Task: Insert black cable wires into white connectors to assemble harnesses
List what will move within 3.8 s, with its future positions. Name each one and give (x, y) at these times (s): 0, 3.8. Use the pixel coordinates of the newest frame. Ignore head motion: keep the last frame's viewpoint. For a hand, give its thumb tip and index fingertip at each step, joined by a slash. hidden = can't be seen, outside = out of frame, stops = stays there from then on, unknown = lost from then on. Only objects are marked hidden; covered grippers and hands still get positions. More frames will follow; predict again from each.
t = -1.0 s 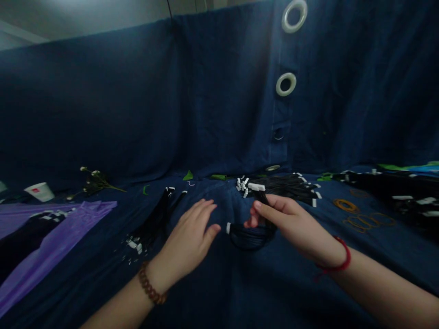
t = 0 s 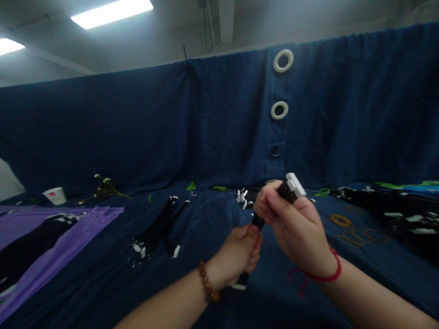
bundle of black wires with small white connectors: (156, 228) (158, 211)
left hand: (264, 222)/(260, 247) (178, 183)/(175, 183)
right hand: (265, 189)/(264, 201) (267, 205)/(266, 198)

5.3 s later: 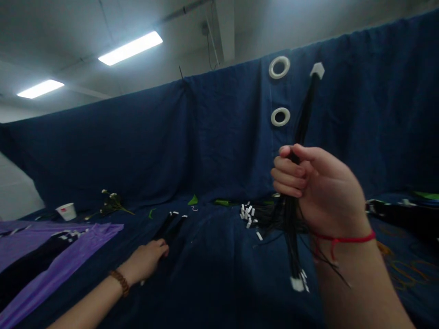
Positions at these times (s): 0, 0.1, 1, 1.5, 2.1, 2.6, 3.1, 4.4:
black wire harness with white connectors: (294, 178) (292, 176) (272, 162) (270, 172) (257, 172) (243, 203) (231, 216) (200, 218)
bundle of black wires with small white connectors: (159, 240) hidden hidden hidden (143, 245) stops
right hand: (290, 148)/(290, 155) (288, 147)/(290, 156) (288, 147)/(273, 157) (271, 169)/(263, 172) (255, 177)/(257, 189) (235, 190)/(225, 187) (221, 200)/(223, 203) (214, 203)/(216, 207)

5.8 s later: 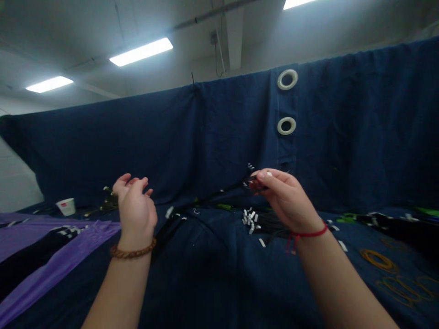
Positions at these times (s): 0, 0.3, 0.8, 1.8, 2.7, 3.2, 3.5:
black wire harness with white connectors: (209, 196) (240, 247) (226, 231) (212, 209) (216, 197) (226, 231) (233, 235)
left hand: (148, 180)/(134, 173) (221, 208)/(228, 202) (232, 215)/(235, 219) (190, 182)/(192, 185) (204, 208)/(210, 218) (219, 229)/(224, 243) (215, 222)/(225, 234)
right hand: (256, 173)/(253, 182) (243, 182)/(244, 196) (231, 194)/(235, 207) (267, 207)/(245, 210) (223, 196)/(220, 190) (228, 204)/(224, 203) (233, 203)/(233, 207)

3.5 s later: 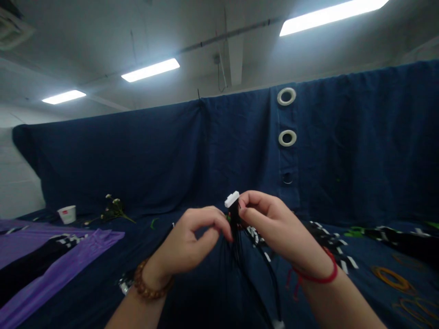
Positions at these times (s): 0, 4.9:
black wire harness with white connectors: (240, 245) outside

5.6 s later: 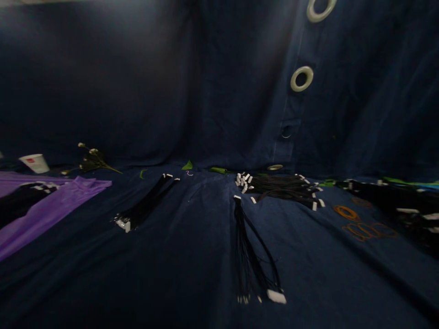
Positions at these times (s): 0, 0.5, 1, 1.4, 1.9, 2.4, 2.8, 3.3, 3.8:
black wire harness with white connectors: (252, 249) (252, 249) (245, 236) (273, 125) (283, 155) (286, 171) (304, 138) (303, 110) (301, 140)

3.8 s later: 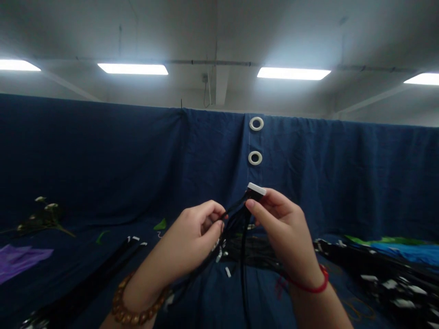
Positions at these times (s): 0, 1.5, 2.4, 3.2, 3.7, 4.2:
black wire harness with white connectors: (240, 219) (252, 228) (222, 223) (225, 226) (226, 223) (226, 227)
left hand: (226, 221)/(229, 226) (207, 197)/(209, 210) (213, 198)/(211, 207) (230, 214)/(225, 226) (220, 208)/(219, 219) (223, 209)/(229, 203)
right hand: (246, 202)/(247, 197) (243, 223)/(239, 221) (225, 221)/(226, 224) (230, 213)/(226, 206) (233, 210)/(232, 212) (229, 213)/(227, 230)

